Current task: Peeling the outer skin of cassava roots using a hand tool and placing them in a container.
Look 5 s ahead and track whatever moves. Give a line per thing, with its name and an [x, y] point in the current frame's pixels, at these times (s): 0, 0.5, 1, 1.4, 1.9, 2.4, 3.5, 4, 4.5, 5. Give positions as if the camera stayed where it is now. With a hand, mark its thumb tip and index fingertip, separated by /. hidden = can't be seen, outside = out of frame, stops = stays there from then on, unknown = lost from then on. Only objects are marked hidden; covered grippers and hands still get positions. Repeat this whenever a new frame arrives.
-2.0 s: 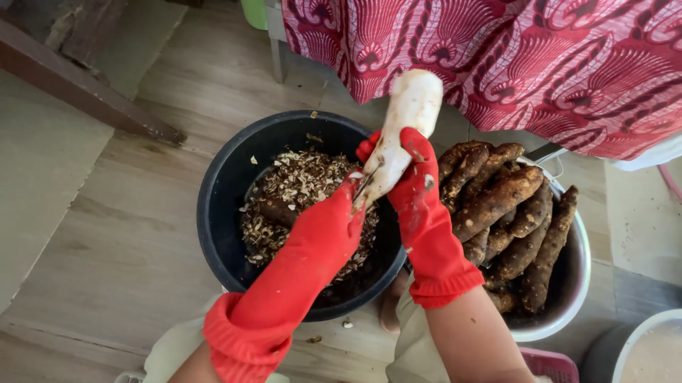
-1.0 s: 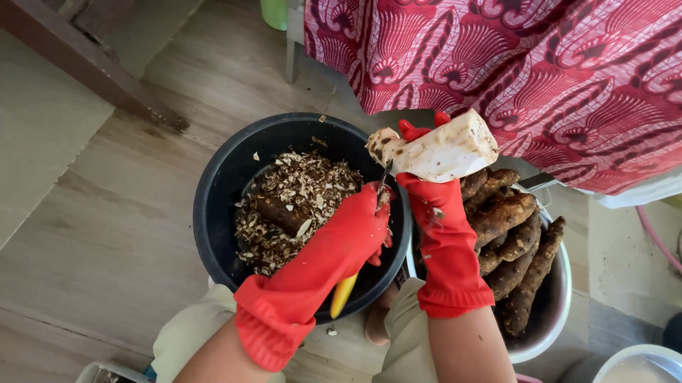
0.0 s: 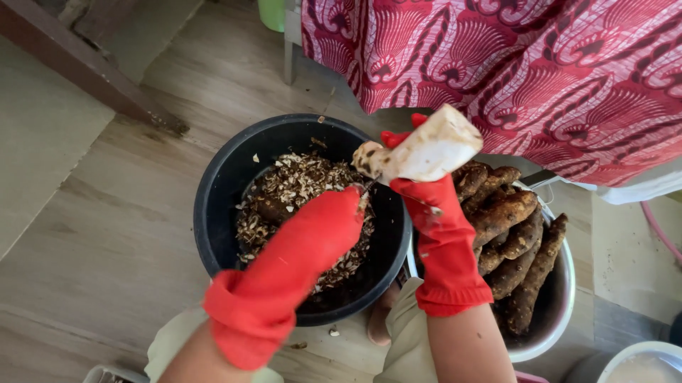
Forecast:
peeled white cassava root: [422, 150] [408, 147] [389, 172] [399, 174] [386, 175] [378, 169] [372, 158] [368, 159] [377, 157] [377, 155]
yellow-handled metal peeler: [363, 189] [362, 177] [357, 197] [355, 198] [342, 172] [360, 189] [345, 217] [361, 198] [346, 205] [354, 209]
left hand: [360, 207]/[358, 196] [368, 184]/[367, 154] [372, 206]/[371, 150] [374, 201]/[367, 155] [369, 173]/[361, 131] [373, 202]/[359, 147] [358, 229]/[367, 173] [376, 209]/[362, 177] [366, 203]/[363, 179] [369, 213]/[362, 198]
right hand: [394, 181]/[412, 120] [425, 148]/[405, 127] [429, 210]/[357, 218] [413, 193]/[347, 185] [389, 147]/[352, 117] [389, 169]/[380, 148] [397, 154]/[375, 165] [391, 169]/[376, 173] [392, 144]/[378, 147] [389, 143]/[377, 142]

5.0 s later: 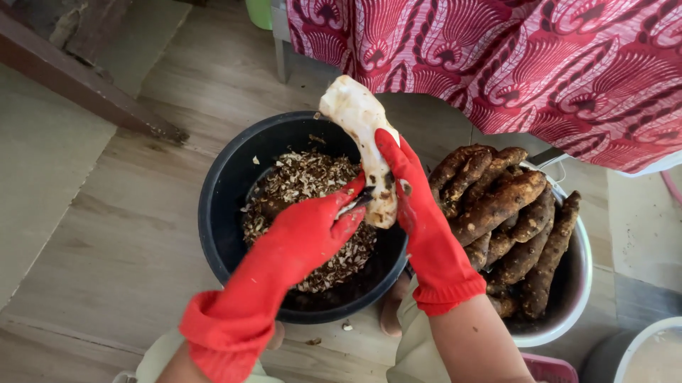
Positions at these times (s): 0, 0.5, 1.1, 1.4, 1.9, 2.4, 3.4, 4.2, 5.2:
peeled white cassava root: [370, 148] [378, 145] [380, 142] [393, 139] [398, 147] [399, 157] [396, 158] [392, 152] [334, 238]
yellow-handled metal peeler: [350, 205] [350, 203] [346, 190] [374, 231] [358, 227] [363, 200] [351, 216] [361, 197] [299, 158]
left hand: [364, 209]/[358, 193] [359, 203]/[365, 178] [363, 187]/[366, 177] [390, 240]/[399, 196] [371, 239]/[376, 188] [379, 208]/[376, 194] [367, 210]/[364, 195] [363, 200]/[357, 188] [329, 152]/[314, 150]
right hand: [381, 135]/[370, 135] [409, 132]/[369, 140] [411, 127]/[370, 141] [422, 120]/[382, 136] [429, 118]/[389, 138] [428, 112]/[386, 138] [493, 151]/[450, 193] [453, 123]/[390, 190] [305, 240]/[307, 194]

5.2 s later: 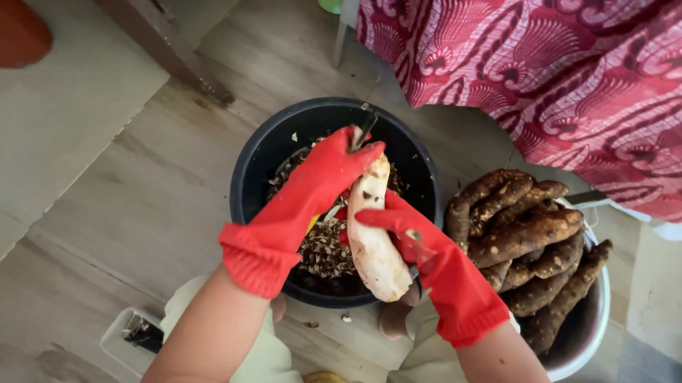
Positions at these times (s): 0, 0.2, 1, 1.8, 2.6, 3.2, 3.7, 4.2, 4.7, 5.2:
peeled white cassava root: [373, 228] [387, 202] [406, 166] [404, 170] [410, 177] [402, 191] [397, 195] [392, 202] [383, 199] [396, 206]
yellow-handled metal peeler: [354, 143] [360, 158] [377, 186] [372, 186] [374, 182] [376, 176] [382, 175] [384, 167] [374, 147] [369, 181]
left hand: [387, 143]/[369, 138] [379, 161]/[363, 144] [385, 188]/[383, 171] [378, 191]/[383, 164] [382, 187]/[388, 159] [388, 190]/[384, 137] [390, 186]/[379, 135] [392, 174]/[378, 137] [385, 158]/[372, 143] [381, 190]/[380, 143]
right hand: [348, 222]/[354, 180] [359, 189]/[369, 162] [367, 183]/[394, 154] [381, 180]/[402, 154] [375, 186]/[384, 160] [363, 197]/[375, 158] [347, 207]/[387, 152] [346, 199]/[390, 153] [349, 202]/[385, 155] [372, 197]/[374, 161]

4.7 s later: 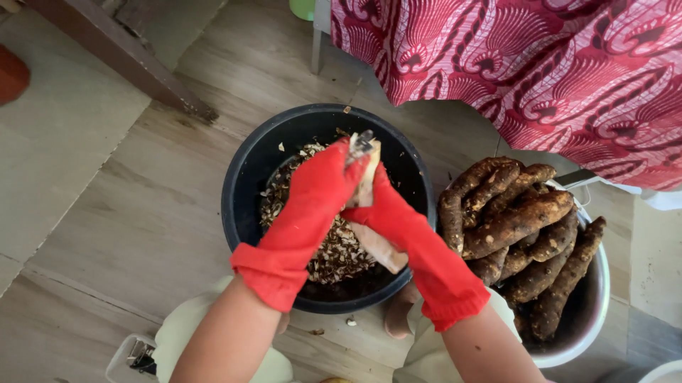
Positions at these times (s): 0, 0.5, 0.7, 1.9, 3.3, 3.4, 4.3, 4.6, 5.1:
peeled white cassava root: [369, 202] [382, 208] [384, 211] [371, 184] [392, 171] [390, 171] [382, 182] [384, 184] [376, 185]
yellow-handled metal peeler: [355, 152] [351, 187] [358, 173] [344, 181] [339, 217] [342, 216] [352, 175] [339, 204] [355, 186]
left hand: [366, 161]/[353, 148] [363, 195]/[359, 148] [368, 175]/[362, 138] [361, 183]/[345, 141] [381, 167]/[383, 168] [381, 166]/[383, 169] [361, 179]/[358, 159] [367, 163]/[362, 150] [370, 197]/[352, 144]
right hand: [334, 209]/[367, 158] [355, 202]/[355, 166] [359, 208]/[355, 171] [343, 208]/[375, 142] [379, 188]/[405, 127] [381, 187]/[405, 126] [362, 206]/[387, 142] [345, 207]/[376, 143] [375, 204]/[372, 146]

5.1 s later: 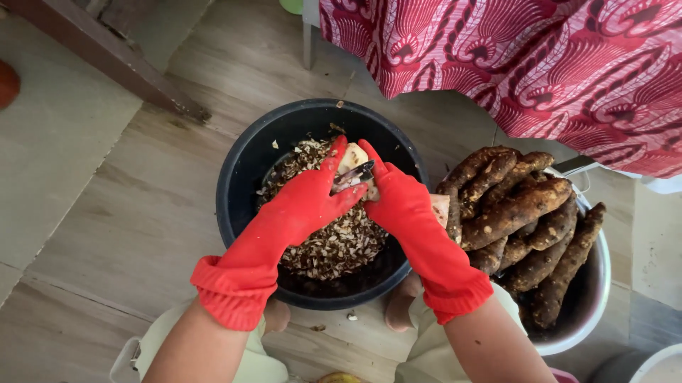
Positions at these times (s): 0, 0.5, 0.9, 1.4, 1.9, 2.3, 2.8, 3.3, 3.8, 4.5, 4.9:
peeled white cassava root: [367, 181] [360, 177] [364, 182] [372, 175] [424, 158] [485, 172] outside outside outside hidden hidden
yellow-handled metal peeler: [345, 182] [317, 197] [340, 180] [319, 208] [322, 205] [308, 187] [252, 181] [275, 191] [322, 176] [351, 179] [343, 156]
thick brown cut cassava piece: hidden hidden hidden hidden hidden hidden [342, 237] [342, 237] [342, 237] [384, 179] [369, 190]
left hand: [360, 193]/[341, 139] [343, 150]/[339, 152] [356, 178]/[355, 159] [355, 157]/[349, 152] [347, 154]/[340, 155] [316, 136]/[320, 143] [267, 140]/[282, 136] [287, 165]/[293, 168] [336, 147]/[327, 147] [362, 181]/[367, 149] [345, 185]/[351, 163]
right hand: [368, 199]/[363, 141] [370, 203]/[360, 144] [370, 198]/[365, 171] [368, 187]/[366, 162] [438, 134]/[427, 125] [509, 137]/[482, 131] [622, 376]/[594, 362] outside [471, 218]/[485, 211] [378, 207]/[409, 171] [364, 201]/[359, 204]

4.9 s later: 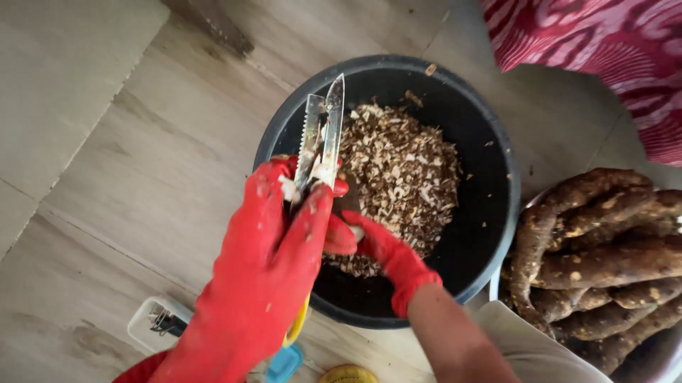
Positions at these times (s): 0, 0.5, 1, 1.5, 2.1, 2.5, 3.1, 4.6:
yellow-handled metal peeler: [311, 186] [292, 168] [299, 170] [321, 195] [322, 196] [325, 189] [303, 175] [333, 199]
thick brown cut cassava piece: [345, 207] [329, 192] [326, 191] [338, 193] [342, 195] [343, 197] [333, 200] [352, 214]
left hand: [317, 213]/[320, 191] [312, 158]/[285, 146] [303, 173]/[301, 155] [307, 200]/[310, 185] [315, 199]/[314, 185] [321, 181]/[314, 183] [322, 182]/[310, 176] [320, 200]/[316, 194]
right hand: [342, 218]/[338, 221] [325, 209]/[328, 169] [313, 211]/[327, 158] [319, 213]/[335, 166] [322, 214]/[342, 166] [321, 216]/[338, 174] [313, 225]/[328, 175] [348, 230]/[338, 199]

